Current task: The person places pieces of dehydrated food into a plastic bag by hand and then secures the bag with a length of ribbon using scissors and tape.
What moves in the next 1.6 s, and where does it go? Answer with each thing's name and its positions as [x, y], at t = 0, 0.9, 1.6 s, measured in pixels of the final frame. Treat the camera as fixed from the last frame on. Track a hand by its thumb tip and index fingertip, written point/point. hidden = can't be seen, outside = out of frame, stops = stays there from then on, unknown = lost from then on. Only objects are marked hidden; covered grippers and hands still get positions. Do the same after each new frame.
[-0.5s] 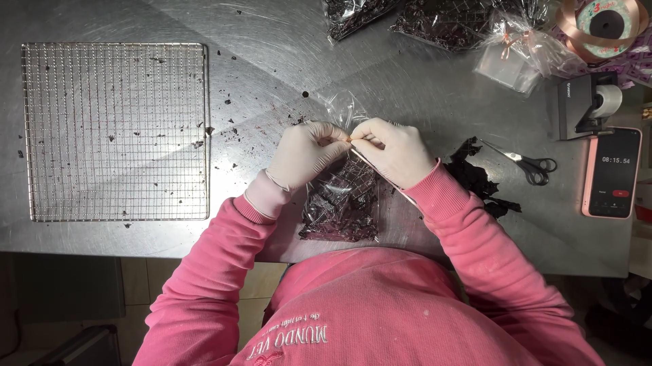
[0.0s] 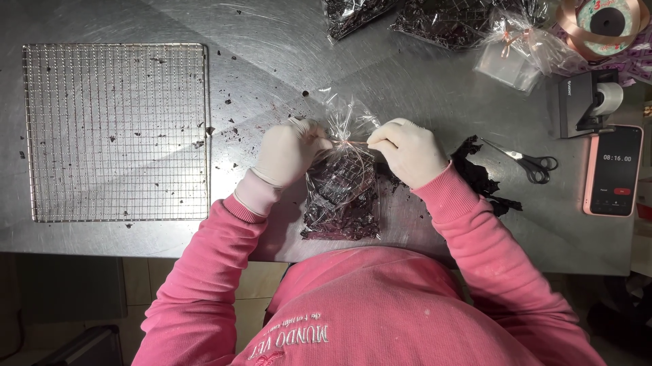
thin peach ribbon strip: [348, 143] [329, 147] [333, 157]
left hand: [333, 144]/[323, 139] [321, 163]/[307, 149] [314, 195]/[300, 173]
right hand: [374, 142]/[375, 142] [329, 147]/[330, 141] [346, 135]/[339, 124]

